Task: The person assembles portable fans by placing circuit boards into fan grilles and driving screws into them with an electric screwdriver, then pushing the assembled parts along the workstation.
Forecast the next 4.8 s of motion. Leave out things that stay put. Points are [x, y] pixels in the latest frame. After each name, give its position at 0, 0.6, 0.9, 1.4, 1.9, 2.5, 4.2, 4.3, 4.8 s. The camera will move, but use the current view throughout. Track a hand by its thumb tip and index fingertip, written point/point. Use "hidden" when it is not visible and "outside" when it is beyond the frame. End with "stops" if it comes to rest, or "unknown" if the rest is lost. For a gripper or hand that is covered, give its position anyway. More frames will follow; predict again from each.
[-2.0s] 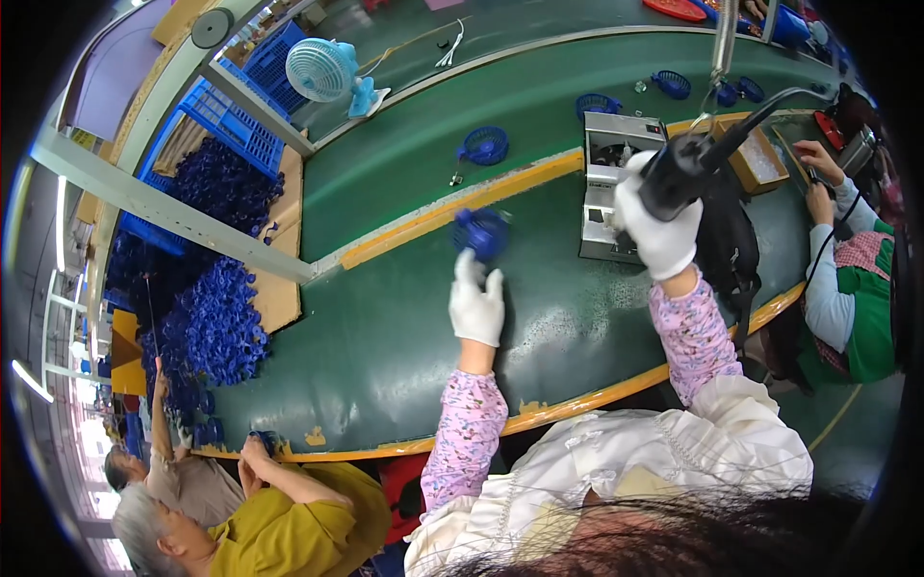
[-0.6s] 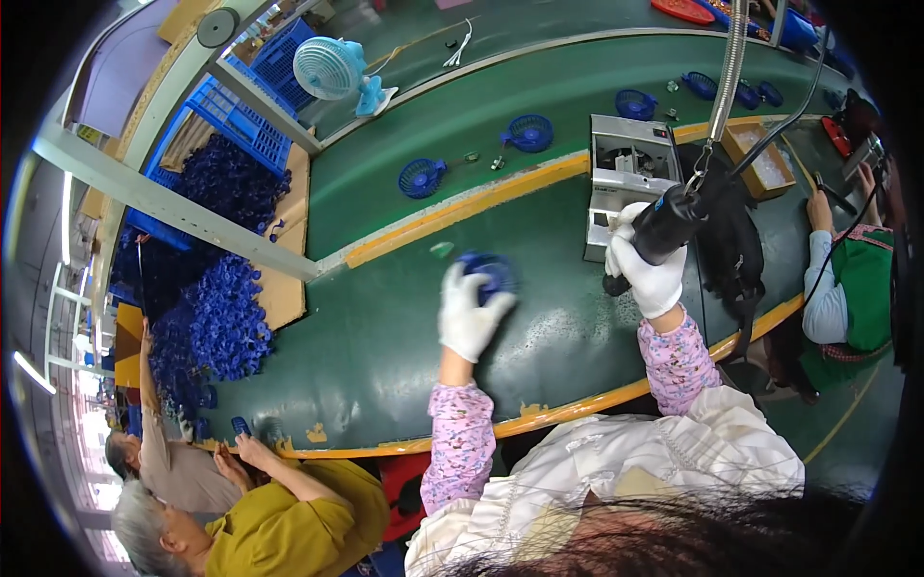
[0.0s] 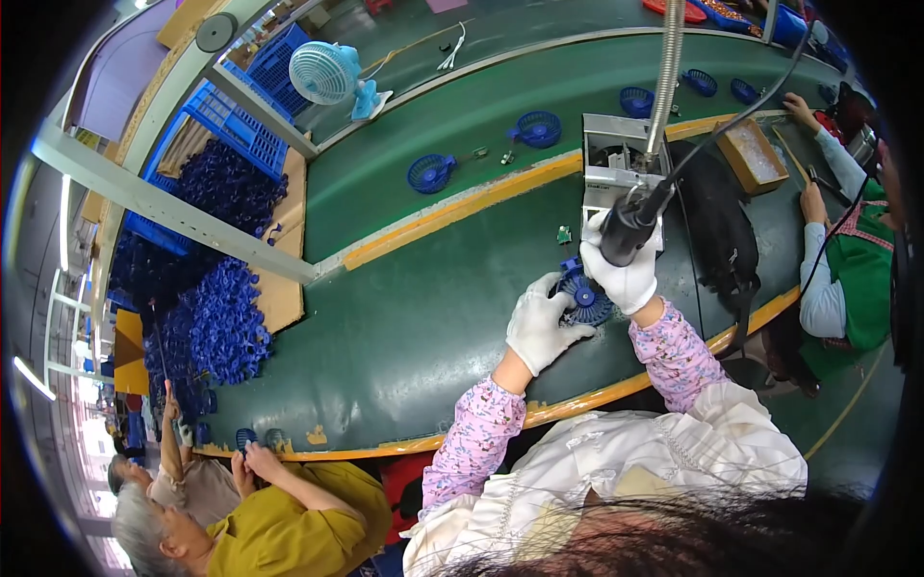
black electric screwdriver: [630, 226] [675, 186] [672, 180] [591, 248] [660, 197] [665, 210] [610, 254] [613, 258] [681, 167]
blue fan grille: [583, 293] [584, 293] [582, 294] [574, 315] [513, 252] [434, 175] stops
left hand: [586, 331]/[573, 301] [588, 333]/[571, 315] [587, 331]/[572, 314] [590, 330]/[573, 315] [520, 289]/[503, 280] [520, 287]/[512, 282] [570, 344]/[561, 311] [569, 344]/[560, 315] [579, 334]/[569, 316]
right hand: [580, 249]/[587, 228] [615, 207]/[623, 184] [614, 200]/[624, 178] [552, 276]/[556, 250] [599, 220]/[607, 194] [607, 231]/[617, 208] [566, 282]/[571, 260] [567, 282]/[572, 261] [626, 180]/[637, 163]

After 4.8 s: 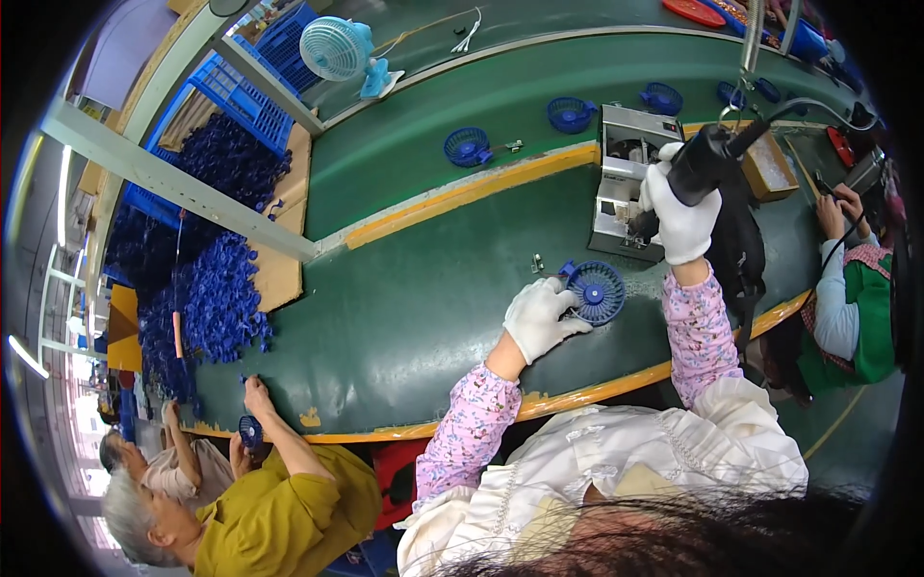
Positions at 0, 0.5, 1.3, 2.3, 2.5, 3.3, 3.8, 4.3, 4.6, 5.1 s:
black electric screwdriver: [699, 166] [615, 252] [707, 167] [694, 223] [669, 221] [620, 218] [627, 215] [618, 219] [626, 235] [689, 160]
blue fan grille: [593, 291] [580, 306] [510, 121] stops
blue fan grille: hidden hidden hidden [546, 263] [590, 287] stops
left hand: [584, 326]/[574, 308] [586, 324]/[577, 305] [501, 264]/[479, 237] [568, 303]/[569, 296] [592, 327]/[583, 311] [588, 314]/[572, 291] [590, 297]/[579, 291] [589, 299]/[578, 291] [590, 298]/[581, 290] [578, 326]/[566, 304]
right hand: [643, 174]/[655, 158] [568, 273]/[575, 248] [647, 174]/[658, 157] [625, 238]/[640, 212] [608, 236]/[622, 209] [577, 242]/[584, 218] [582, 236]/[590, 212] [575, 246]/[582, 221] [579, 260]/[585, 235] [635, 176]/[645, 159]

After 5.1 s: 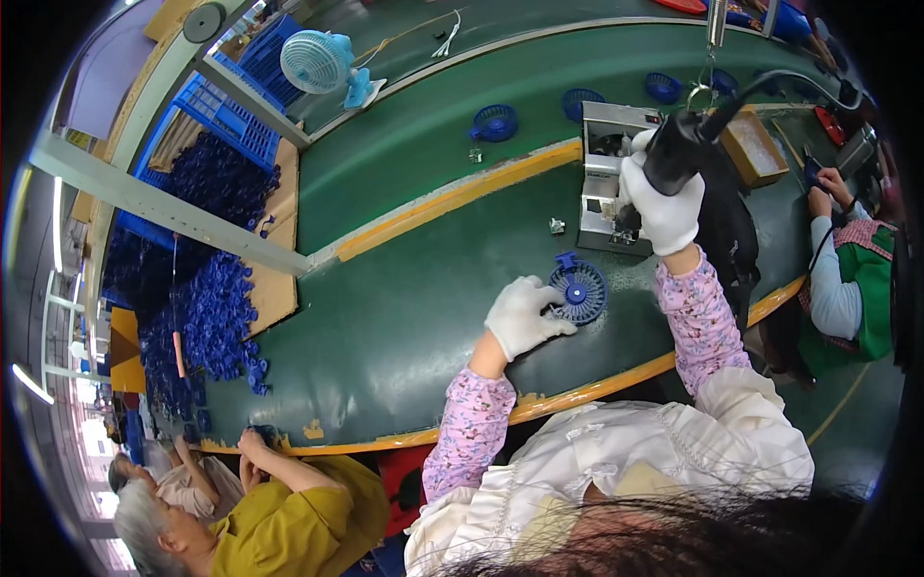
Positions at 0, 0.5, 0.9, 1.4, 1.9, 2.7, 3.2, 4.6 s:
black electric screwdriver: [674, 153] [605, 231] [631, 203] [668, 178] [597, 242] [674, 179] [630, 218] [602, 247]
blue fan grille: [577, 291] [575, 302] [580, 287] [582, 285] [572, 306] [487, 126] stops
blue fan grille: hidden hidden hidden [362, 347] [362, 347] [467, 275] [581, 290] [572, 307]
left hand: [573, 325]/[560, 304] [587, 319]/[572, 304] [587, 322]/[571, 307] [587, 320]/[571, 307] [591, 319]/[579, 304] [466, 282]/[456, 288] [577, 323]/[560, 299] [586, 324]/[571, 306]
right hand: [620, 172]/[630, 154] [561, 259]/[565, 231] [578, 232]/[583, 207] [607, 201]/[617, 180] [557, 268]/[559, 247] [616, 193]/[625, 170] [577, 240]/[584, 218] [559, 272]/[561, 246]

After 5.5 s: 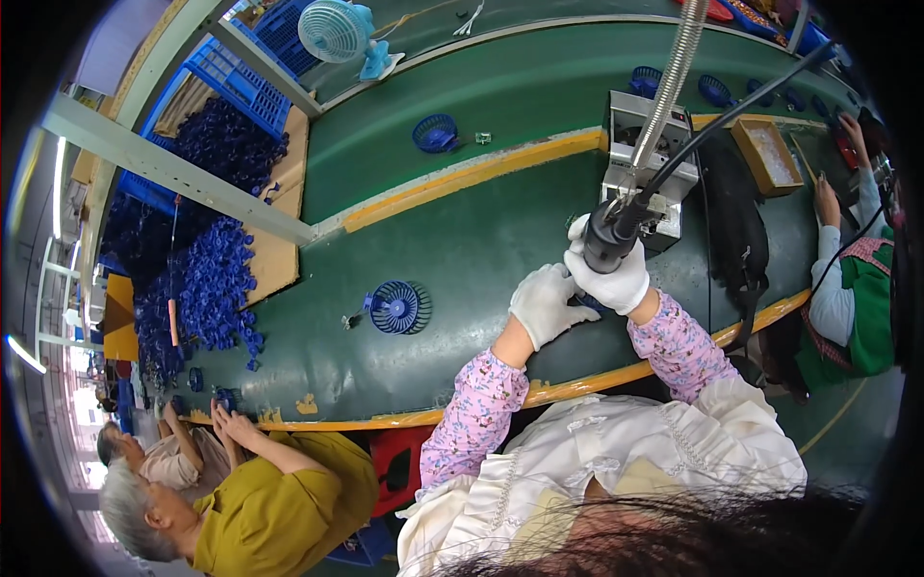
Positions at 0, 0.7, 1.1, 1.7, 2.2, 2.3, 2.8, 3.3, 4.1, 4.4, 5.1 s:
black electric screwdriver: [609, 237] [690, 151] [673, 195] [632, 217] [686, 181] [695, 151] [629, 215] [617, 220] [673, 195] [633, 210] [696, 178]
blue fan grille: [589, 299] [423, 138] stops
blue fan grille: [396, 306] [395, 309] [565, 271] [603, 276] [609, 271] [610, 270] [599, 286] [602, 289] [406, 149] stops
blue fan grille: hidden hidden hidden hidden hidden hidden hidden [421, 286] [583, 269] [590, 279] [594, 280]
left hand: [594, 313]/[580, 295] [407, 308]/[397, 319] [553, 308]/[535, 296] [588, 312]/[572, 297] [592, 311]/[576, 297] [593, 311]/[577, 298] [596, 311]/[581, 296] [593, 310]/[576, 295] [586, 314]/[589, 300] [586, 317]/[577, 287] [587, 316]/[571, 297]
right hand: [571, 259]/[573, 236] [646, 161]/[657, 144] [620, 211]/[629, 188] [589, 239]/[599, 216] [626, 194]/[636, 171] [639, 165]/[650, 145] [579, 241]/[587, 215] [575, 247]/[579, 224] [612, 211]/[623, 187] [581, 232]/[590, 208] [629, 192]/[641, 172]

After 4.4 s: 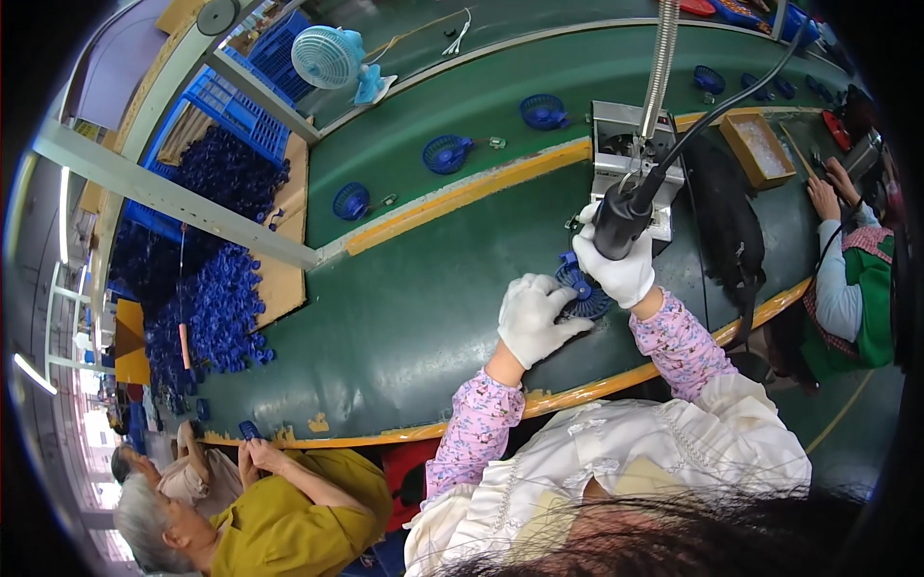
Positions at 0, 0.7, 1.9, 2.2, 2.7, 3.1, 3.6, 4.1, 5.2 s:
black electric screwdriver: [622, 218] [681, 181] [610, 241] [601, 247] [666, 184] [618, 231] [614, 233] [625, 225] [715, 173]
blue fan grille: [583, 288] [588, 290] [584, 303] [584, 307] [590, 292] [586, 299] [586, 300] [590, 297] [590, 289]
right hand: [573, 243]/[581, 220] [615, 201]/[626, 181] [563, 266]/[567, 241] [561, 272]/[564, 247] [597, 216]/[603, 183] [566, 258]/[573, 233] [567, 257]/[573, 233] [575, 249]/[582, 224] [654, 191]/[663, 166]

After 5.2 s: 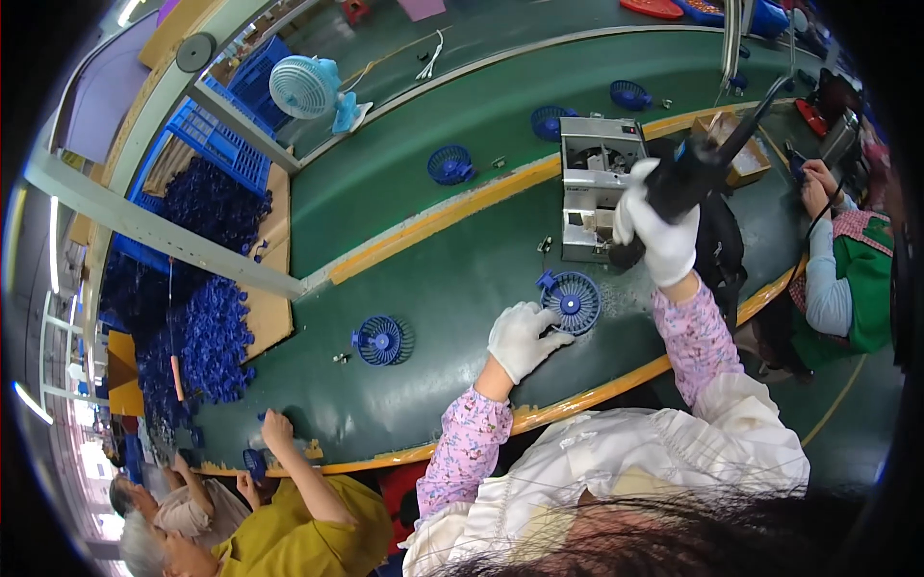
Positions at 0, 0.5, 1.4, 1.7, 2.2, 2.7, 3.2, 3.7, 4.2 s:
black electric screwdriver: [684, 177] [714, 131] [577, 263] [580, 267] [660, 171] [642, 211] [605, 246] [610, 241] [659, 189]
blue fan grille: [570, 303] [571, 303] [574, 320] [575, 322] [393, 203] stops
blue fan grille: [380, 340] [380, 340] [380, 340] [380, 340] [346, 357] [473, 287] [508, 278] [510, 278] [543, 279]
blue fan grille: hidden hidden hidden [280, 432] [377, 328] [526, 298] [559, 296] [562, 298] [586, 315]
left hand: [568, 338]/[553, 326] [568, 339]/[554, 327] [574, 334]/[559, 322] [575, 336]/[559, 324] [408, 337]/[377, 328] [533, 332]/[515, 317] [571, 331]/[546, 319] [571, 336]/[547, 322] [588, 353]/[572, 328]
right hand: [624, 202]/[632, 176] [637, 136]/[645, 111] [537, 292]/[537, 272] [544, 298]/[545, 279] [607, 186]/[614, 163] [582, 241]/[587, 217] [558, 273]/[565, 251] [563, 270]/[571, 251] [600, 210]/[609, 192]

